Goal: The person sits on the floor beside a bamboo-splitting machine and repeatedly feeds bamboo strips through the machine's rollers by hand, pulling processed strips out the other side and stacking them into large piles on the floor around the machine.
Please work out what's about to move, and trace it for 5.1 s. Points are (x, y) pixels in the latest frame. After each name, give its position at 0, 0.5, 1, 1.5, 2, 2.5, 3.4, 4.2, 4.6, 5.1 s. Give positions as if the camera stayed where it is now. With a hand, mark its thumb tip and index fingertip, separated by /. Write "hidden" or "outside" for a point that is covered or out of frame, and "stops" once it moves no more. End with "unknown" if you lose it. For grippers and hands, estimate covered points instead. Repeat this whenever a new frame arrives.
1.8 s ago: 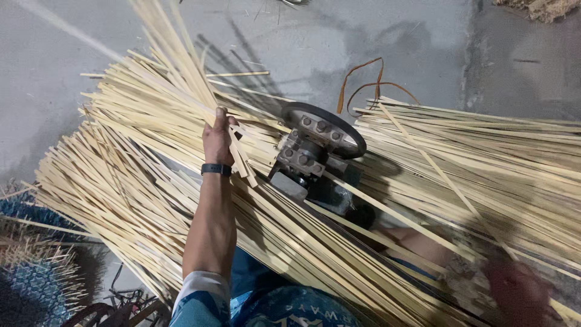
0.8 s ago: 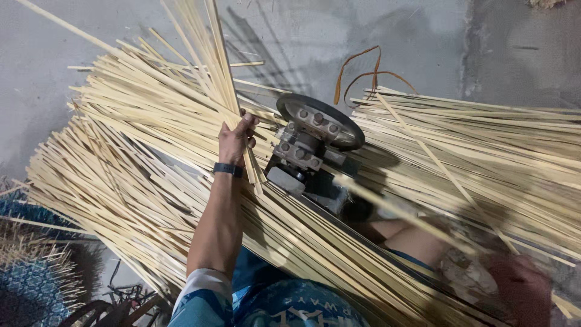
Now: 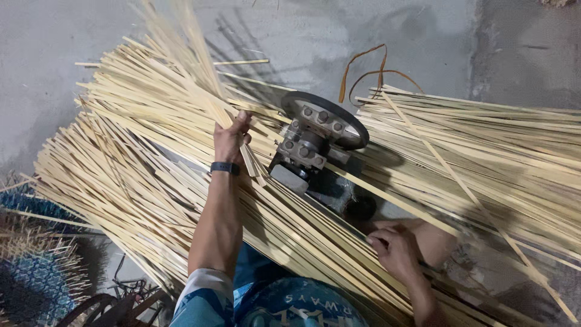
bundle of split bamboo strips: (211, 95) (226, 89) (196, 82) (225, 90) (233, 87) (195, 83) (231, 88) (210, 89) (231, 85) (217, 87)
pale bamboo strip: (381, 193) (157, 63) hidden hidden hidden hidden hidden hidden hidden hidden
pale bamboo strip: hidden (387, 243) (420, 215) (385, 181) (175, 62) hidden hidden hidden hidden hidden
pale bamboo strip: hidden hidden hidden hidden (402, 232) (423, 210) (176, 61) hidden hidden hidden
dark bamboo strip: hidden hidden hidden hidden hidden hidden (431, 236) (393, 177) (170, 57) (156, 62)
left hand: (242, 109)/(237, 109) (249, 105)/(247, 104) (213, 96)/(218, 101) (254, 105)/(247, 106) (256, 103)/(254, 105) (216, 90)/(223, 99) (256, 99)/(256, 103) (244, 103)/(236, 101) (262, 104)/(256, 102) (234, 95)/(240, 102)
right hand: (370, 241)/(371, 236) (399, 254)/(395, 245) (465, 247)/(472, 254) (372, 234)/(372, 228) (442, 259)/(435, 255) (470, 239)/(486, 239) (455, 248)/(455, 242) (381, 229)/(380, 216) (369, 235)/(370, 230) (470, 246)/(472, 244)

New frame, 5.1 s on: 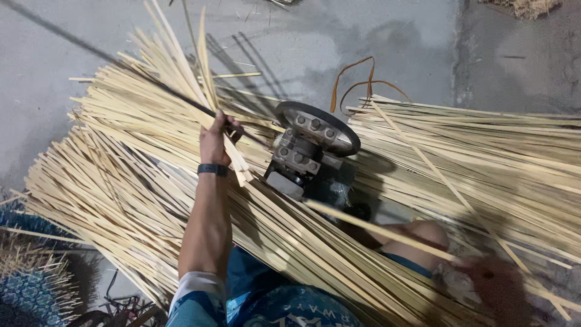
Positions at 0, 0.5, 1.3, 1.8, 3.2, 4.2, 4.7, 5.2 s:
bundle of split bamboo strips: (202, 100) (209, 109) (221, 105) (192, 105) (220, 110) (221, 107) (230, 104) (196, 105)
pale bamboo strip: (427, 248) (398, 208) (150, 71) hidden hidden hidden hidden hidden
pale bamboo strip: hidden hidden (394, 246) (423, 233) hidden hidden hidden hidden
dark bamboo strip: hidden hidden hidden hidden (410, 251) (364, 191) (161, 72) (181, 101)
pale bamboo strip: hidden hidden hidden hidden hidden hidden (407, 253) (411, 221)
left hand: (219, 109)/(226, 116) (242, 121)/(238, 120) (245, 118)/(248, 120) (210, 105)/(216, 115) (243, 119)/(243, 121) (254, 127)/(246, 123) (252, 120)/(251, 122) (213, 110)/(218, 115)
right hand: (461, 262)/(462, 259) (383, 230)/(388, 218) (414, 259)/(415, 252) (445, 253)/(465, 258) (430, 266)/(429, 263) (363, 243)/(365, 234) (433, 269)/(430, 265) (408, 232)/(416, 218)

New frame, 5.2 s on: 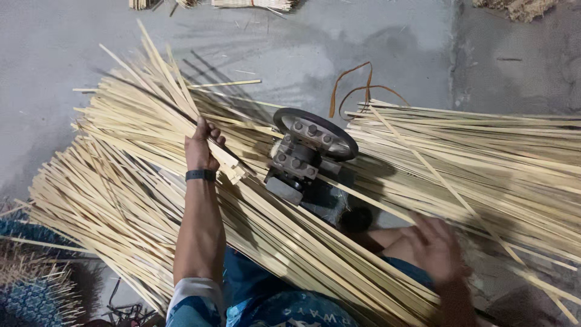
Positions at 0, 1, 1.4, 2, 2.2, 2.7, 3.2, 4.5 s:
bundle of split bamboo strips: (183, 107) (216, 110) (126, 130) (123, 235) (126, 239) hidden hidden hidden
dark bamboo strip: (168, 104) (211, 93) (128, 121) (121, 203) (120, 225) hidden hidden hidden
pale bamboo strip: (409, 220) (136, 82) hidden hidden hidden hidden hidden hidden
pale bamboo strip: hidden hidden hidden hidden hidden (363, 187) (414, 201) (226, 114)
left hand: (201, 112)/(207, 117) (242, 120)/(241, 119) (145, 129)/(155, 136) (171, 249)/(173, 246) (173, 246)/(154, 253) (275, 220)/(244, 181) (276, 215)/(286, 191) (250, 114)/(255, 113)
right hand: (406, 232)/(414, 217) (374, 249)/(376, 243) (375, 234)/(374, 228) (391, 226)/(379, 222) (397, 228)/(386, 222) (398, 230)/(393, 223) (485, 225)/(493, 221) (368, 258)/(367, 245)

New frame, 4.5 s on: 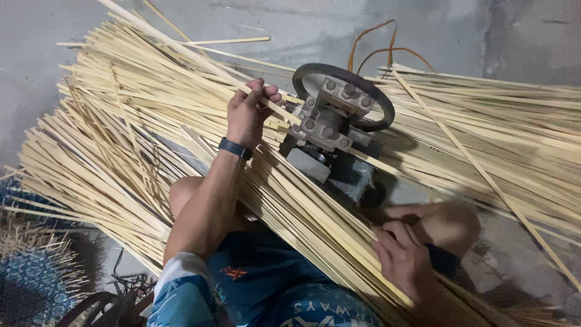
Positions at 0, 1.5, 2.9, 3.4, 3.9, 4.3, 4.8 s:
bundle of split bamboo strips: hidden (226, 81) (222, 83) (230, 79) (205, 81) (172, 73) (204, 75)
pale bamboo strip: hidden hidden (382, 169) (202, 67) (164, 63) hidden hidden
pale bamboo strip: hidden hidden hidden hidden hidden (423, 233) (423, 192)
left hand: (257, 83)/(262, 82) (247, 90)/(256, 96) (244, 83)/(244, 93) (246, 83)/(254, 88) (219, 79)/(228, 84) (192, 81)/(211, 78) (242, 92)/(238, 91)
right hand: (375, 241)/(376, 227) (372, 232)/(378, 224) (363, 234)/(360, 228) (390, 242)/(391, 238) (399, 255)/(397, 244) (495, 273)/(491, 265) (426, 220)/(429, 206)

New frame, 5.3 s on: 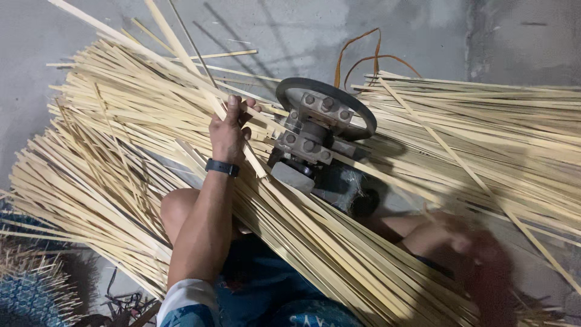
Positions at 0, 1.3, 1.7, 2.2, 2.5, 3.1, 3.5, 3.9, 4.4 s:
bundle of split bamboo strips: (207, 89) (216, 88) (217, 88) (187, 94) (204, 82) (213, 85) (178, 83) (202, 83) (216, 85)
dark bamboo strip: hidden hidden (425, 227) (434, 202) (360, 169) (168, 69) (162, 84) (186, 58) (213, 70)
pale bamboo strip: hidden hidden hidden hidden hidden (422, 230) (429, 207) (376, 176) (177, 77)
left hand: (231, 96)/(240, 100) (240, 91)/(242, 96) (241, 92)/(248, 98) (206, 91)/(220, 92) (242, 100)/(234, 93) (242, 97)/(240, 93) (196, 92)/(211, 90) (234, 97)/(227, 94) (238, 96)/(239, 96)
right hand: (461, 245)/(452, 230) (389, 236)/(391, 229) (460, 236)/(462, 225) (429, 219)/(439, 199) (372, 242)/(373, 235) (487, 237)/(482, 234) (487, 236)/(484, 224) (377, 237)/(381, 220) (490, 249)/(488, 246)

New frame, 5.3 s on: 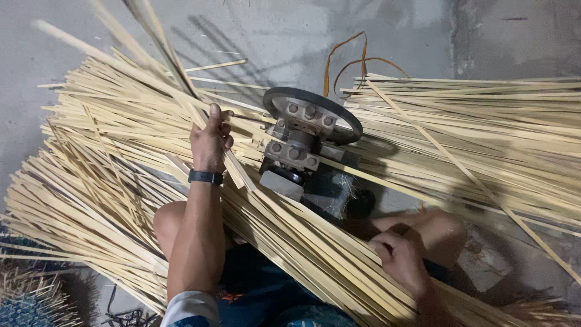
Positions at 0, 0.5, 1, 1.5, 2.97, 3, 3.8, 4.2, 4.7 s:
bundle of split bamboo strips: (191, 98) (199, 97) (175, 100) (185, 98) (165, 101) (168, 100) (198, 97) (170, 99) (191, 105)
pale bamboo strip: (354, 173) (129, 80) hidden hidden hidden hidden hidden hidden hidden
pale bamboo strip: hidden hidden (420, 235) (419, 201) hidden hidden hidden hidden hidden
pale bamboo strip: hidden hidden hidden hidden (416, 192) (406, 189) (158, 74) hidden hidden
pale bamboo strip: hidden hidden hidden hidden hidden hidden (418, 223) (423, 200) (358, 175)
left hand: (214, 105)/(216, 113) (220, 105)/(225, 109) (190, 103)/(201, 103) (220, 110)/(216, 110) (186, 96)/(199, 107) (189, 96)/(200, 107) (226, 101)/(227, 104) (190, 99)/(201, 105) (221, 108)/(219, 111)
right hand: (373, 243)/(371, 239) (374, 262)/(380, 263) (489, 248)/(488, 245) (463, 221)/(461, 210) (423, 213)/(426, 195) (415, 211)/(419, 195) (488, 235)/(488, 234) (443, 220)/(445, 206) (362, 243)/(360, 238)

